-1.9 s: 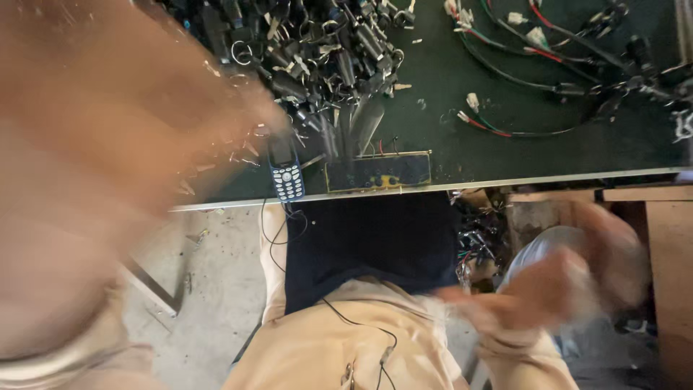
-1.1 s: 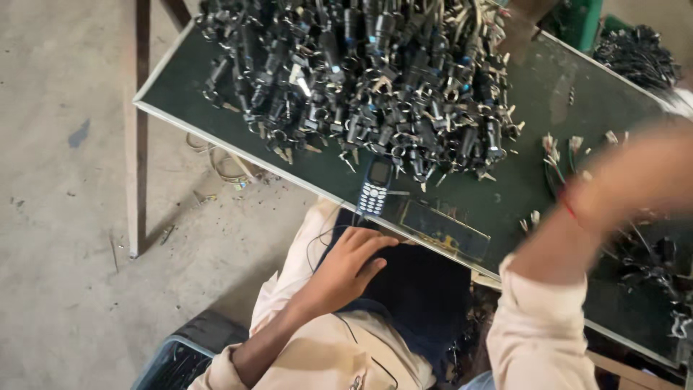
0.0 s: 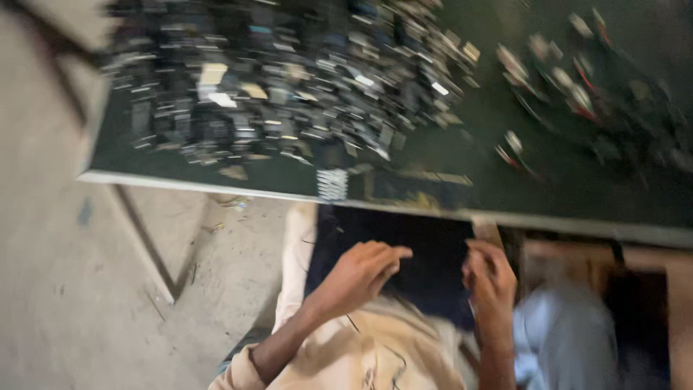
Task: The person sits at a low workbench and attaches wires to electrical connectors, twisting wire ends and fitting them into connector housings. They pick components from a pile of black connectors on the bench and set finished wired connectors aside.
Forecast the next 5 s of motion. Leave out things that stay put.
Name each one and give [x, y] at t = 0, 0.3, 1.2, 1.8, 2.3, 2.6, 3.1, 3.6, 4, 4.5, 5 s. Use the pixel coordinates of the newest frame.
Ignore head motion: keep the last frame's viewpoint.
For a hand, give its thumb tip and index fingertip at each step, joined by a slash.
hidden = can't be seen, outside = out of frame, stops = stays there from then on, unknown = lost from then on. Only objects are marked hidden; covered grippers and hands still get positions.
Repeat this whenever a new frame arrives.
black ignition switch with wires and white connectors: [563, 184] [563, 184] [650, 157] [412, 242] [432, 235] [405, 237] [422, 243] [424, 243] [424, 244] [404, 237] [409, 241]
left hand: [396, 268]/[407, 253] [416, 280]/[439, 258] [401, 274]/[416, 259] [409, 216]/[438, 222] [407, 202]/[418, 168] [394, 187]/[408, 161] [413, 234]/[424, 239] [408, 255]/[417, 246] [406, 251]/[414, 247] [401, 248]/[406, 241] [409, 249]/[412, 239]
right hand: [475, 257]/[469, 248] [527, 238]/[520, 234] [679, 135]/[678, 132] [411, 278]/[415, 273] [441, 271]/[423, 259] [416, 292]/[393, 279] [446, 263]/[432, 249] [450, 243]/[443, 239] [432, 246]/[434, 240] [431, 235]/[424, 235] [442, 234]/[438, 232]

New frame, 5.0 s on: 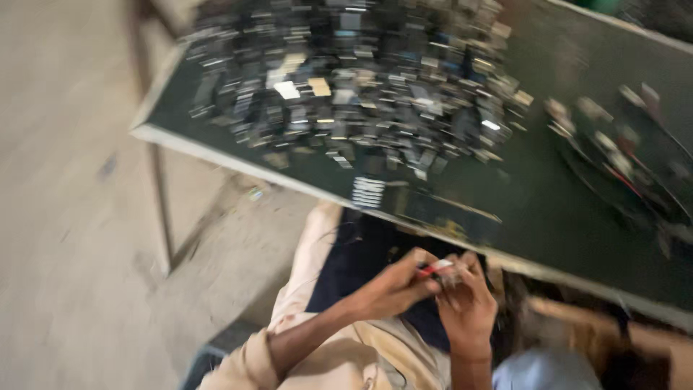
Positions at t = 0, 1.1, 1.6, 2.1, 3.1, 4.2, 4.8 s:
black ignition switch with wires and white connectors: [439, 271] [451, 274] [445, 285] [430, 279] [424, 300] stops
left hand: [433, 279]/[437, 270] [440, 286]/[453, 263] [431, 288]/[447, 264] [422, 279]/[426, 276] [435, 271]/[432, 264] [432, 266]/[426, 260] [431, 262]/[426, 257]
right hand: [468, 272]/[464, 269] [443, 272]/[442, 266] [459, 278]/[450, 286] [450, 281]/[448, 275] [464, 281]/[456, 279] [461, 272]/[452, 272] [461, 274]/[453, 274]

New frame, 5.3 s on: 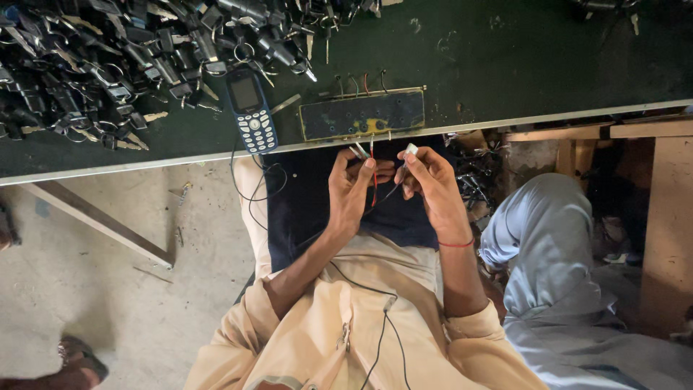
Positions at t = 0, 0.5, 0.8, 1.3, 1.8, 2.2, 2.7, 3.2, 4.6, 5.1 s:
black ignition switch with wires and white connectors: [377, 199] [375, 198] [367, 198] [363, 198] [361, 199] [367, 198] [368, 197] [373, 196] [370, 198] [372, 187]
left hand: [371, 160]/[368, 156] [370, 156]/[369, 155] [362, 155]/[366, 152] [361, 155]/[365, 153] [362, 156]/[365, 153] [368, 155]/[369, 152] [370, 152]/[374, 155] [376, 149]/[379, 153] [358, 149]/[358, 166] [356, 141]/[362, 158]
right hand: [409, 157]/[401, 159] [410, 157]/[402, 160] [400, 158]/[394, 160] [393, 159]/[387, 163] [393, 158]/[385, 161] [402, 157]/[396, 156] [393, 152]/[382, 156] [387, 144]/[381, 150] [381, 144]/[379, 152] [346, 184]/[334, 173]

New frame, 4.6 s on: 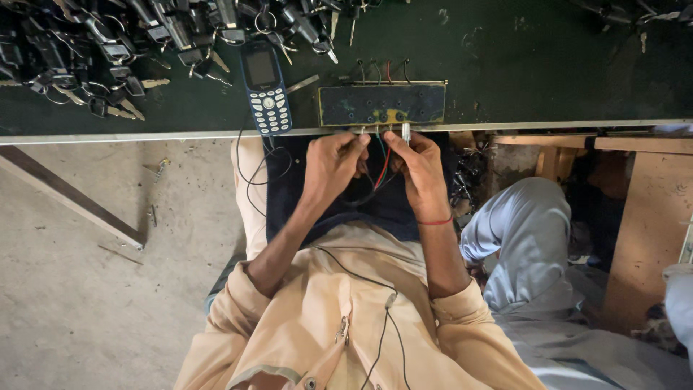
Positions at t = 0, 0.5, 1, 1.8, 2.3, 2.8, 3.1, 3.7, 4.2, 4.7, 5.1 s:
black ignition switch with wires and white connectors: [374, 190] [374, 178] [383, 191] [373, 180] [372, 172] [364, 187] [359, 184] [370, 185] [372, 181] stops
left hand: [368, 139]/[364, 156] [364, 130]/[368, 148] [353, 123]/[358, 136] [398, 224]/[405, 216] [411, 224]/[407, 213] [413, 234]/[408, 218] [414, 227]/[416, 200] [411, 225]/[405, 215] [412, 223]/[415, 204] [434, 228]/[419, 212] [431, 230]/[421, 217]
right hand: [389, 136]/[386, 143] [345, 173]/[335, 161] [415, 220]/[405, 214] [417, 235]/[410, 231] [427, 218]/[429, 222] [427, 228]/[430, 222] [427, 220]/[428, 224] [451, 222]/[447, 229] [454, 225]/[452, 226] [452, 231]/[452, 218] [444, 221]/[439, 229]

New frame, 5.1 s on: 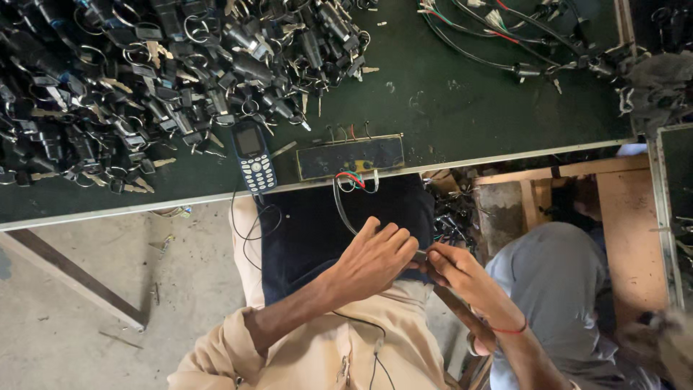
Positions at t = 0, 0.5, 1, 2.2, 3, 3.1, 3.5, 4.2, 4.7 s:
black ignition switch with wires and white connectors: [352, 226] [348, 226] [356, 228] [342, 236] hidden hidden hidden hidden hidden
black ignition switch with wires and white connectors: [480, 60] [480, 60] [480, 60] [480, 60] [480, 60] [480, 60] [489, 62] [379, 149] [360, 181]
black-headed keys on a ring: hidden [595, 236] [445, 229] [417, 238] hidden hidden hidden hidden hidden
left hand: [414, 265]/[403, 253] [409, 252]/[403, 231] [398, 252]/[399, 226] [391, 257]/[396, 232] [137, 39]/[159, 2] [131, 52]/[150, 8] [280, 195]/[292, 172] [396, 197]/[403, 190] [394, 234]/[403, 222]
right hand: [429, 257]/[426, 266] [561, 236]/[558, 232] [438, 225]/[448, 218] [411, 232]/[417, 222] [510, 199]/[512, 195] [516, 192]/[518, 189] [502, 73]/[507, 63] [407, 223]/[386, 220] [391, 246]/[396, 212]

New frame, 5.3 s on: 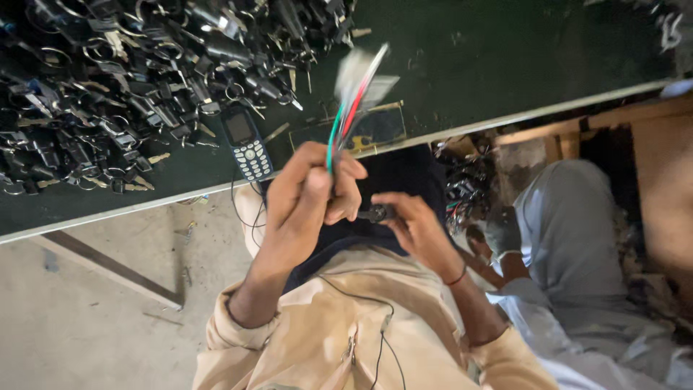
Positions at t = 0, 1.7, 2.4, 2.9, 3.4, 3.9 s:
black ignition switch with short coloured leads: hidden [438, 192] [370, 218] [375, 209] [354, 208] [362, 222]
black-headed keys on a ring: hidden hidden hidden hidden [620, 183] [415, 195]
left hand: [319, 171]/[353, 168] [407, 251]/[406, 237] [436, 239]/[433, 182] [433, 243]/[434, 215] [382, 223]/[373, 203] [383, 235]/[376, 208]
right hand: [386, 222]/[376, 200] [543, 246]/[519, 221] [452, 221]/[452, 197] [457, 230]/[463, 218] [559, 193]/[555, 186] [411, 206]/[393, 179]

